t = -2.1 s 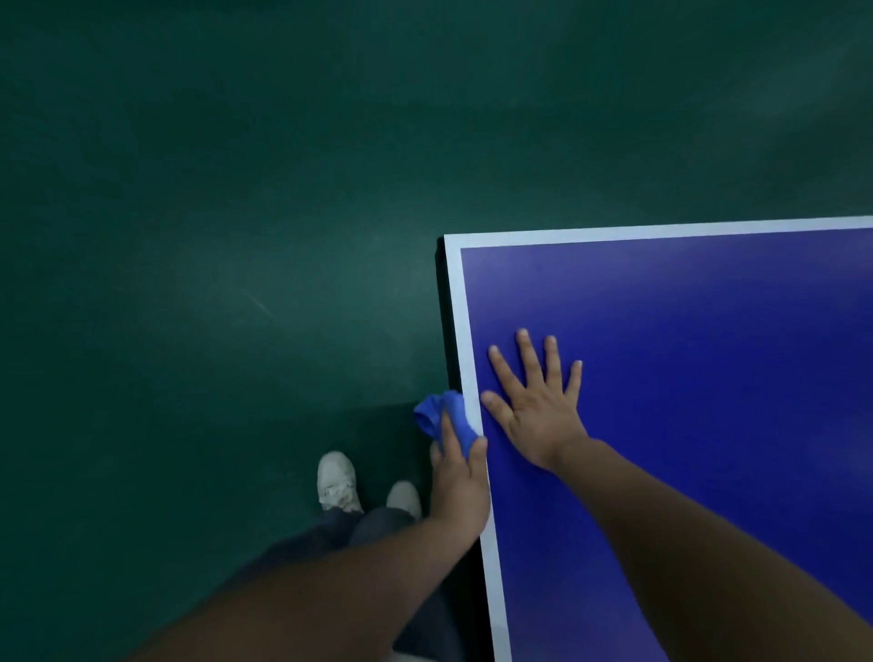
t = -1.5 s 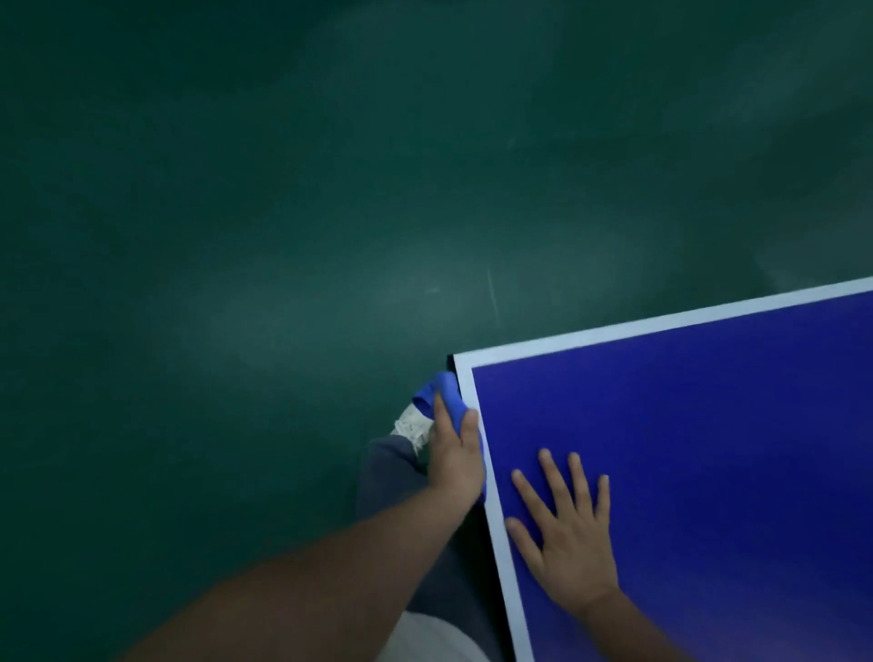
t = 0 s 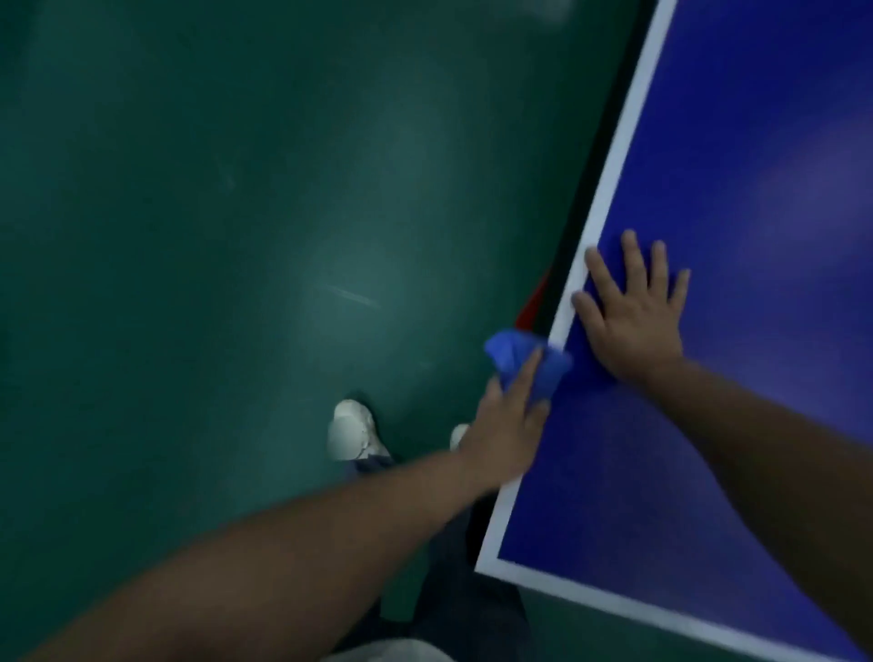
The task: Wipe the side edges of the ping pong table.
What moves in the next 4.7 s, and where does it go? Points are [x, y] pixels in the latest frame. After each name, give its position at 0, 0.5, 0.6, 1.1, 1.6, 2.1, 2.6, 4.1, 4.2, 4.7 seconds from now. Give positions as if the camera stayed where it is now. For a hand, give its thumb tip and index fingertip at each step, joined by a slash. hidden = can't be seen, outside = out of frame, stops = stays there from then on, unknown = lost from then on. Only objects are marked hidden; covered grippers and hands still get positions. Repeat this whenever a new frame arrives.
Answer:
blue cloth: [527, 366] [524, 362] [520, 370] [553, 252] [592, 145] [594, 140] outside outside outside outside
left hand: [545, 397]/[539, 342] [539, 387]/[522, 343] [539, 399]/[520, 358] [572, 269]/[554, 242] [614, 152]/[589, 136] [613, 156]/[597, 124] [666, 3]/outside outside outside outside
right hand: [580, 294]/[594, 249] [580, 290]/[592, 250] [590, 289]/[602, 250] [582, 292]/[598, 258] [667, 162]/[678, 133] [679, 110]/[695, 82] [678, 106]/[690, 85] outside outside outside

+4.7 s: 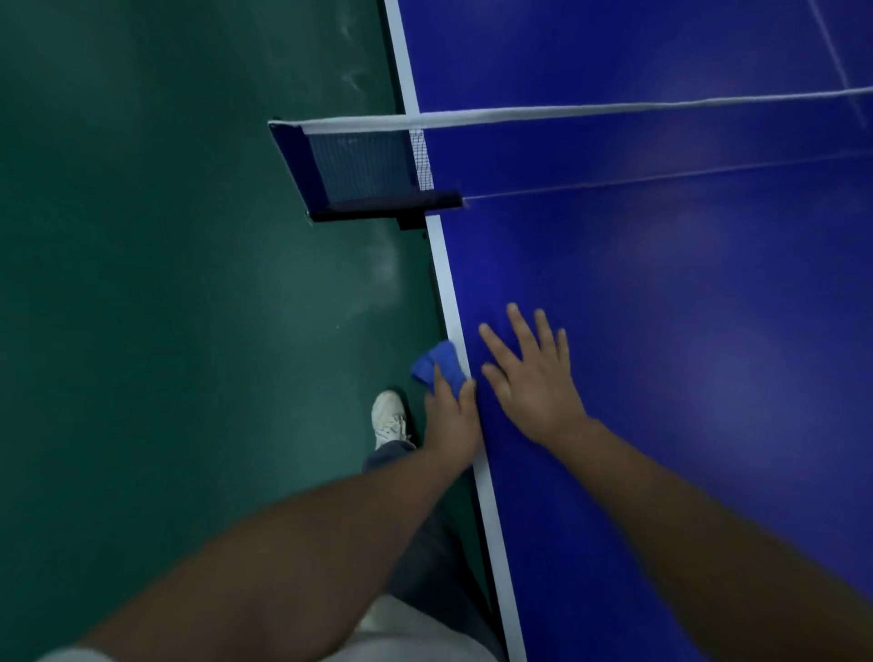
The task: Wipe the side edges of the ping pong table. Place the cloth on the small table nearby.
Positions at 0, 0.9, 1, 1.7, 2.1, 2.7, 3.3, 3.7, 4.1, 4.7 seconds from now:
blue cloth: [442, 370] [413, 233] [420, 261] [415, 263] [430, 293] outside hidden hidden hidden outside
left hand: [468, 381]/[437, 361] [433, 234]/[424, 239] [442, 266]/[423, 263] [421, 274]/[416, 262] [417, 312]/[443, 273] outside unknown
right hand: [488, 365]/[488, 328] [470, 291]/[472, 258] [470, 291]/[471, 265] [427, 304]/[467, 286] [401, 389]/[456, 388] outside unknown

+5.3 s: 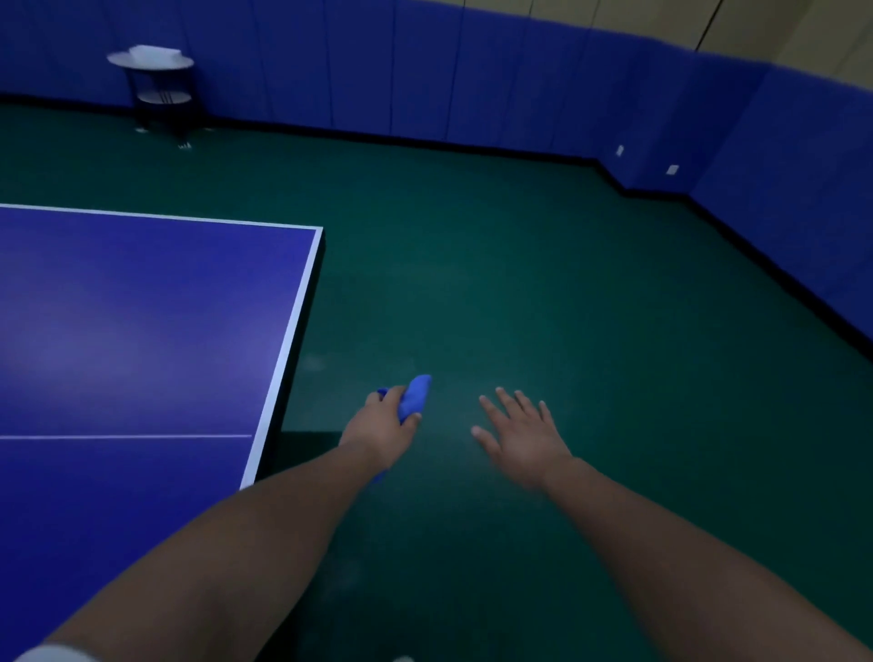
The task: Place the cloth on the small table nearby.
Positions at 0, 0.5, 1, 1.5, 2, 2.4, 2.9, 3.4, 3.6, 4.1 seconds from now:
blue cloth: [411, 403] [403, 283] [367, 206] [315, 158] [282, 140] [249, 112] [218, 83] [204, 70] [199, 57] [176, 50]
left hand: [415, 412]/[403, 390] [408, 287]/[395, 280] [374, 206]/[359, 204] [319, 157]/[309, 159] [286, 138]/[277, 143] [254, 110]/[244, 115] [222, 81]/[214, 85] [207, 69]/[201, 73] [202, 56]/[195, 59] [178, 49]/[173, 52]
right hand: [475, 427]/[484, 393] [447, 287]/[448, 272] [400, 204]/[396, 197] [338, 155]/[337, 152] [308, 134]/[305, 133] [272, 104]/[267, 104] [237, 78]/[235, 78] [220, 65]/[219, 65] [214, 53]/[213, 54] [189, 44]/[190, 46]

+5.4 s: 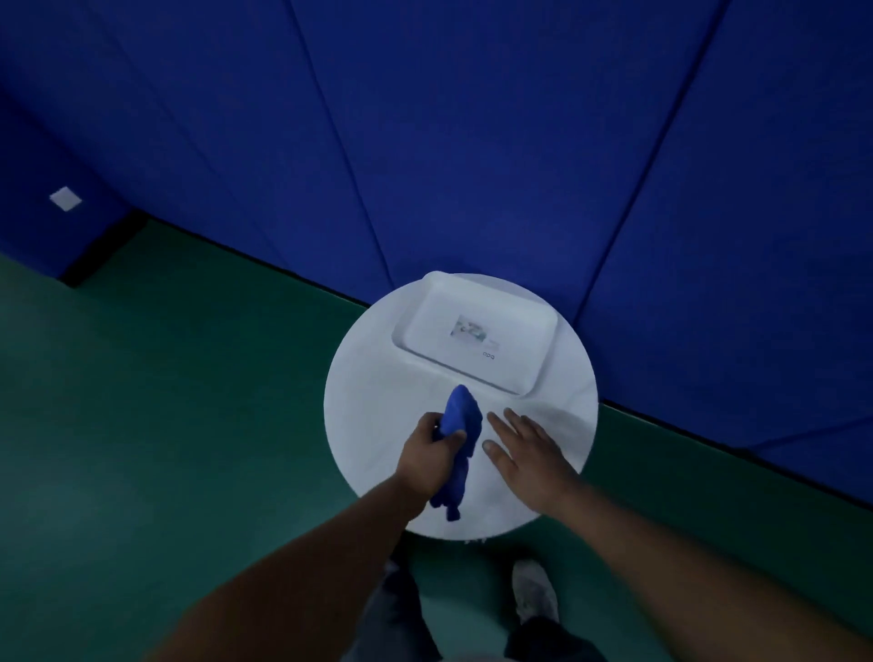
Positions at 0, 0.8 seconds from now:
blue cloth: [458, 440] [468, 330]
left hand: [457, 433]/[455, 428] [448, 320]/[445, 309]
right hand: [487, 443]/[492, 413] [492, 319]/[519, 313]

